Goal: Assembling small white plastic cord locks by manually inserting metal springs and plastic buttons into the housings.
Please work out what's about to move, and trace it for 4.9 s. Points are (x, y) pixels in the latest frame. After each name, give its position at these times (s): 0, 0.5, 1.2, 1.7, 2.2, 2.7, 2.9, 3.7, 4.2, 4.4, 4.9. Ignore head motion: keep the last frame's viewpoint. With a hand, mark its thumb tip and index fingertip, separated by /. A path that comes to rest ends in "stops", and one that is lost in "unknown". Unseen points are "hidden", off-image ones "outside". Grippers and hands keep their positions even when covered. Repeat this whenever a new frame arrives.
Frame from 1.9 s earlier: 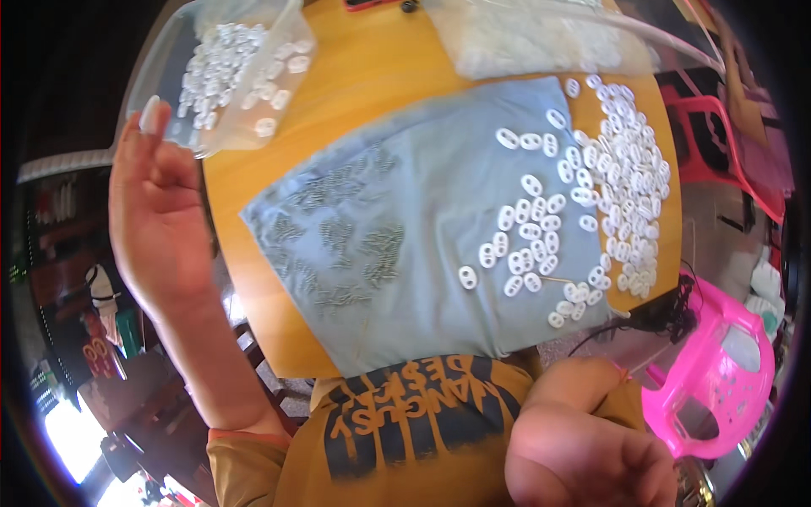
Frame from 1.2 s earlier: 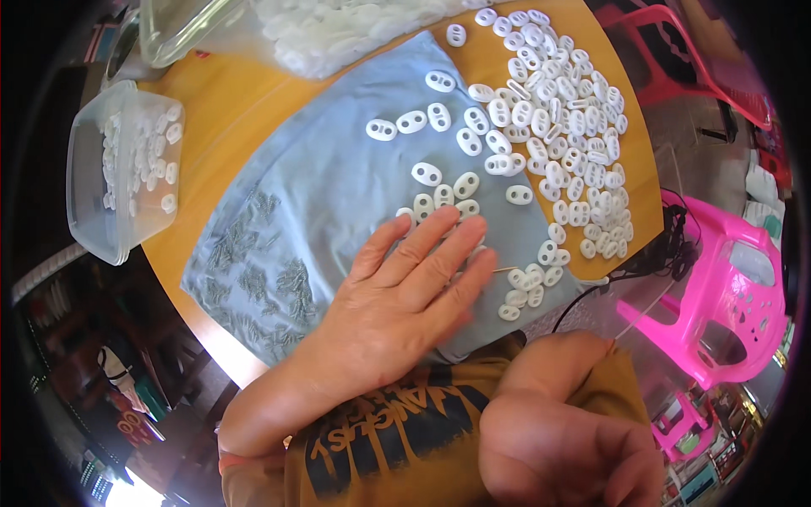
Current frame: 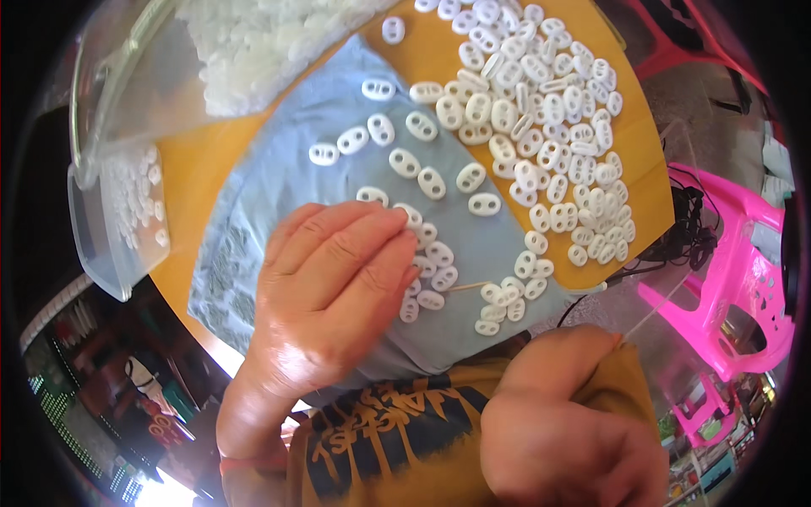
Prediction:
bunch of white cord lock housings: (424, 253) (399, 237) (387, 252) (384, 246) stops
left hand: (402, 271)/(411, 240) (424, 333)/(448, 304) (414, 335)/(429, 311) (453, 365)/(467, 341) (493, 341)/(504, 313) (502, 348)/(514, 327) (472, 343)/(486, 330) (346, 377)/(333, 345) (345, 374)/(337, 341) (344, 376)/(336, 343) (347, 362)/(354, 334)

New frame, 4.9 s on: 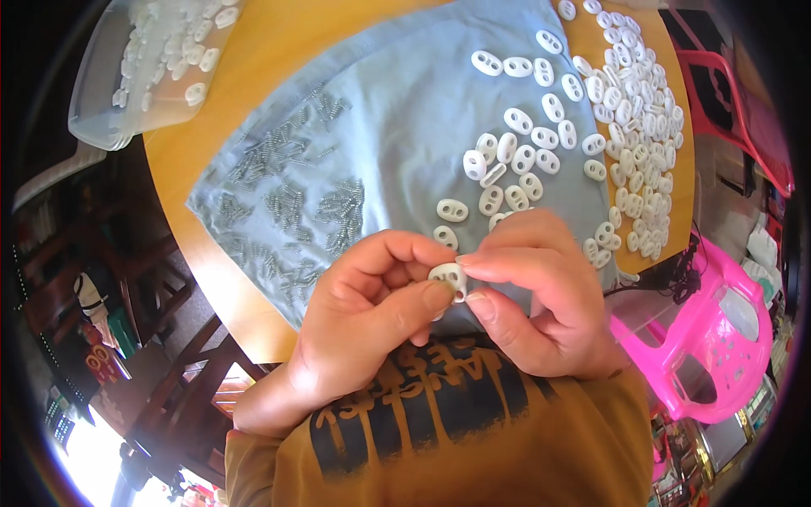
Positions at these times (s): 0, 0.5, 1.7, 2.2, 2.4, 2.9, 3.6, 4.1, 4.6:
white plastic cord lock button: (447, 279) (459, 263) (480, 277) hidden hidden hidden (307, 289) (303, 282) (314, 279)
small metal spring: hidden hidden hidden hidden hidden hidden (316, 225) (307, 288) (313, 283)
left hand: (435, 290)/(445, 259) (438, 277)/(449, 243) (443, 268)/(470, 232) (396, 294)/(419, 273) (375, 299)/(382, 279) (379, 313)/(379, 301) (312, 305)/(304, 276) (299, 297)/(294, 260) (312, 293)/(303, 259)
right hand: (481, 287)/(473, 261) (476, 284)/(485, 265) (485, 293)/(502, 247) (451, 293)/(454, 270) (455, 291)/(450, 276) (358, 170)/(353, 161) (330, 227)/(332, 216) (318, 292)/(320, 282) (323, 286)/(326, 277)

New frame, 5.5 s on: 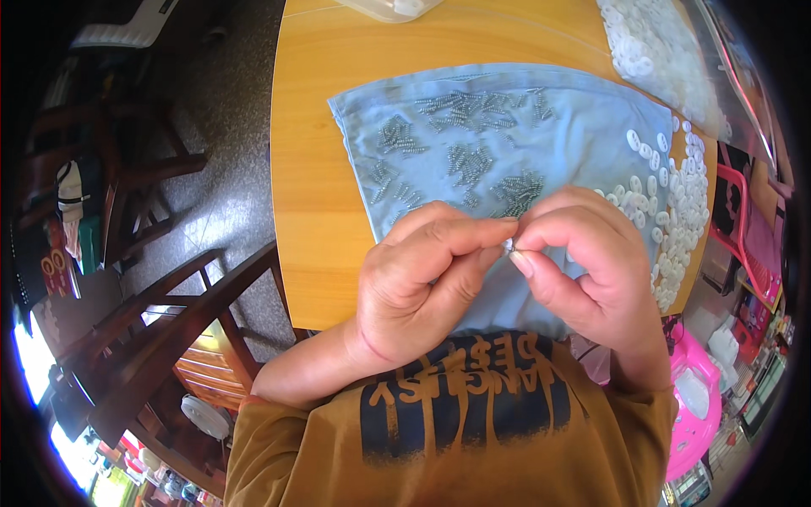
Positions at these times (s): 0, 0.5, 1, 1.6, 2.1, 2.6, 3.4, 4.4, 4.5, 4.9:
white plastic cord lock button: (508, 245) (514, 256) (504, 249) (501, 250) (499, 250) (506, 259) (470, 257) (465, 246) stops
small metal spring: hidden hidden (517, 253) (514, 253) (512, 253) (522, 260) (489, 265) (479, 252) stops
left hand: (488, 257)/(505, 225) (497, 263)/(520, 241) (488, 263)/(498, 228) (486, 260)/(498, 235) (486, 265)/(489, 240) (484, 280)/(492, 250) (458, 265)/(469, 244) (459, 251)/(460, 233) stops
right hand: (524, 255)/(539, 245) (524, 261)/(530, 253) (516, 266)/(525, 250) (504, 256)/(519, 249) (519, 258)/(531, 245) (519, 267)/(537, 257) (506, 278)/(519, 259) (607, 261)/(621, 250) stops

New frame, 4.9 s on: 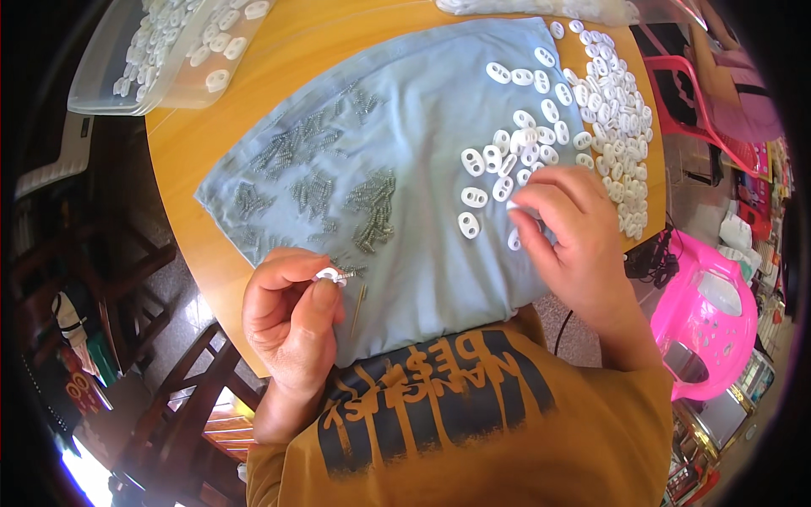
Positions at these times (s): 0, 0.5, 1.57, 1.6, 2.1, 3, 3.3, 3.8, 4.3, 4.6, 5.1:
white plastic cord lock button: (329, 276) (333, 277) (373, 263) (372, 264) (374, 266) (371, 264) (377, 265) (377, 267) (383, 270) (388, 273) (396, 280)
small metal spring: (348, 275) (352, 275) (388, 261) (387, 261) (389, 266) (386, 264) hidden hidden hidden hidden hidden
white oval cord lock housing: (469, 224) (467, 223) (398, 257) (397, 257) (396, 261) (395, 260) (388, 263) (387, 259) (390, 259) (393, 263) (390, 270)
left hand: (327, 283)/(314, 263) (331, 285)/(320, 262) (360, 272)/(363, 243) (359, 272)/(362, 243) (362, 271)/(363, 243) (367, 276)/(360, 252) (373, 281)/(368, 253) (377, 293)/(361, 250) (376, 295)/(362, 228) (379, 300)/(372, 235) (387, 301)/(374, 253)
right hand: (523, 215)/(528, 202) (478, 236)/(477, 218) (415, 280)/(396, 255) (414, 279)/(394, 254) (415, 281)/(400, 253) (418, 264)/(395, 252) (414, 266)/(389, 257) (415, 279)/(383, 251) (405, 288)/(382, 246) (410, 288)/(385, 253) (416, 295)/(392, 266)

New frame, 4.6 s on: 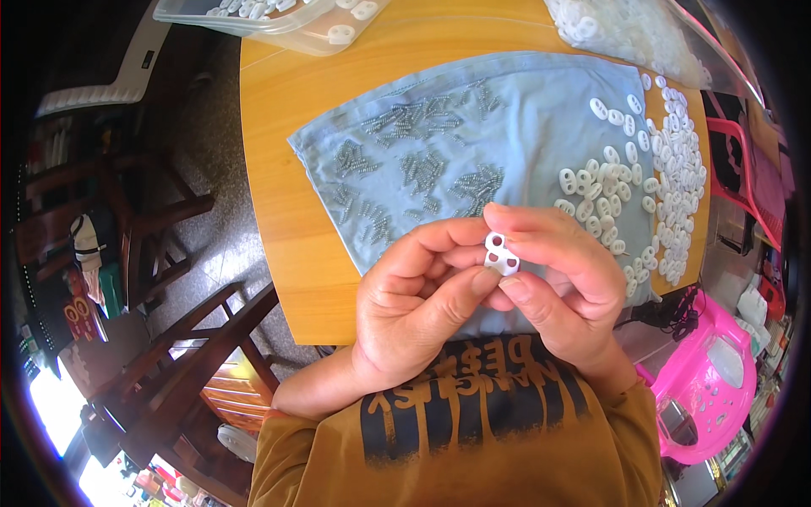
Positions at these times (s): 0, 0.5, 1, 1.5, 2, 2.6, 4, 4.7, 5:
white plastic cord lock button: (494, 260) (501, 268) (501, 264) (504, 266) (510, 273) (496, 266) hidden hidden hidden
left hand: (479, 284)/(487, 221) (486, 286)/(486, 238) (483, 282)/(478, 231) (491, 288)/(486, 224) (489, 296)/(496, 251) (478, 289)/(481, 237) unknown
right hand: (509, 279)/(505, 239) (518, 285)/(511, 253) (511, 281)/(510, 225) (511, 281)/(505, 234) (516, 289)/(512, 250) (498, 281)/(501, 241) (464, 342)/(464, 328) (425, 331)/(429, 316) (423, 325)/(428, 311)

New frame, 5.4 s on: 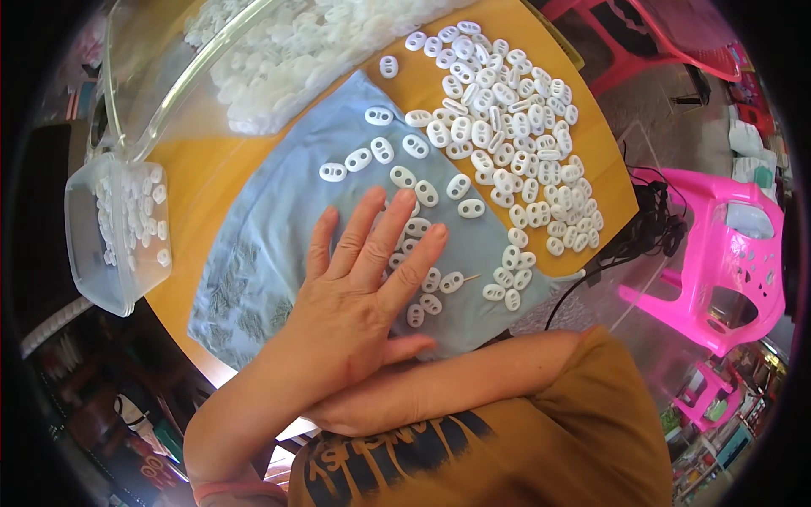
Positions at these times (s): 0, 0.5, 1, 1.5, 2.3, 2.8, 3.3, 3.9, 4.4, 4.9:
bunch of white cord lock housings: (412, 234) (417, 167) (396, 181) (402, 188) (402, 188) (392, 173) (446, 139) (450, 143) (414, 156) (442, 154)
left hand: (412, 338)/(438, 233) (414, 199)/(414, 101) (379, 299)/(378, 208) (409, 356)/(443, 307) (446, 316)/(495, 255) (394, 273)/(377, 151) (451, 179)/(433, 76) (453, 212)/(434, 108) (362, 265)/(368, 240) (392, 199)/(401, 176)
right hand: (308, 415)/(291, 407) (314, 421)/(316, 412) (314, 423)/(316, 414) (316, 403)/(303, 391) (312, 421)/(304, 409) (320, 426)/(319, 414) (318, 423)/(312, 415) (318, 424)/(316, 414) (319, 415)/(319, 409) (320, 418)/(312, 411)

